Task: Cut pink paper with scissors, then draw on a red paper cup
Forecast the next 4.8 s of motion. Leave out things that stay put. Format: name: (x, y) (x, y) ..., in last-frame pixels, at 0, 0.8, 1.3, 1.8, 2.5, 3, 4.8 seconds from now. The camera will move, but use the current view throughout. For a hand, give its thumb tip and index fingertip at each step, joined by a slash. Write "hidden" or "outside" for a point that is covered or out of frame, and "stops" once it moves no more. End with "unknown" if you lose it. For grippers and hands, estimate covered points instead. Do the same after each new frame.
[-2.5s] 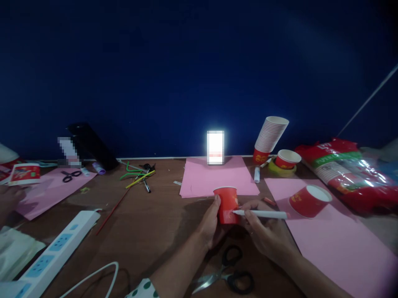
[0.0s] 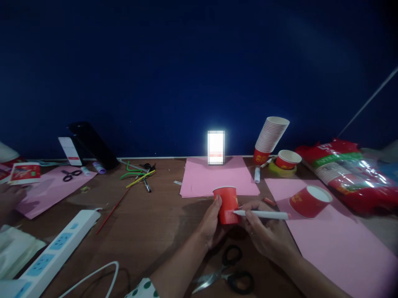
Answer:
right hand: (246, 209)/(244, 213) (244, 211)/(242, 215) (246, 211)/(243, 215) (246, 212)/(242, 215) (246, 212)/(242, 216) (246, 212)/(242, 216) (243, 216)/(244, 223)

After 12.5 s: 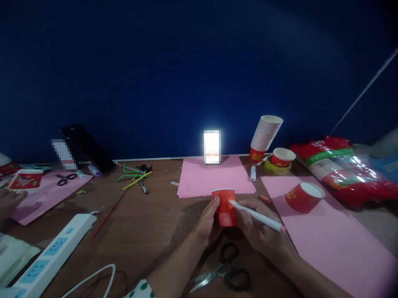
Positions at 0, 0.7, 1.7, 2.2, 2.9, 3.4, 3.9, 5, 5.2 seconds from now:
red paper cup: (225, 208) (225, 207) (235, 199) (231, 204) (221, 197) (218, 203) (219, 201) stops
white marker with pink end: (256, 215) hidden (259, 201) (255, 202) (254, 214) (250, 217) (264, 219) (254, 222) (255, 220)
left hand: (219, 196)/(231, 196) (217, 195)/(231, 196) (229, 205)/(217, 188) (239, 218)/(223, 192) (218, 197)/(224, 195) (219, 200)/(219, 196) (215, 195)/(222, 196) (212, 193)/(226, 200) (212, 192)/(227, 202)

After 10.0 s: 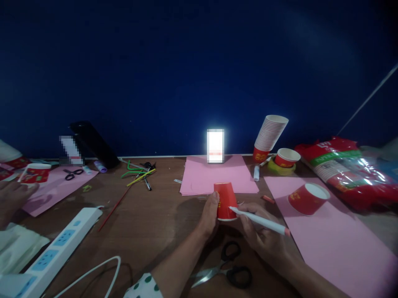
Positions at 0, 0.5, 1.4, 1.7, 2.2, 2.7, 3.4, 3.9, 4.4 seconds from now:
right hand: (244, 214)/(239, 211) (245, 213)/(241, 211) (248, 213)/(244, 211) (249, 212)/(245, 210) (248, 214)/(245, 214) (246, 215)/(246, 221) (246, 218)/(238, 217) (243, 218)/(236, 218) (244, 214)/(237, 212)

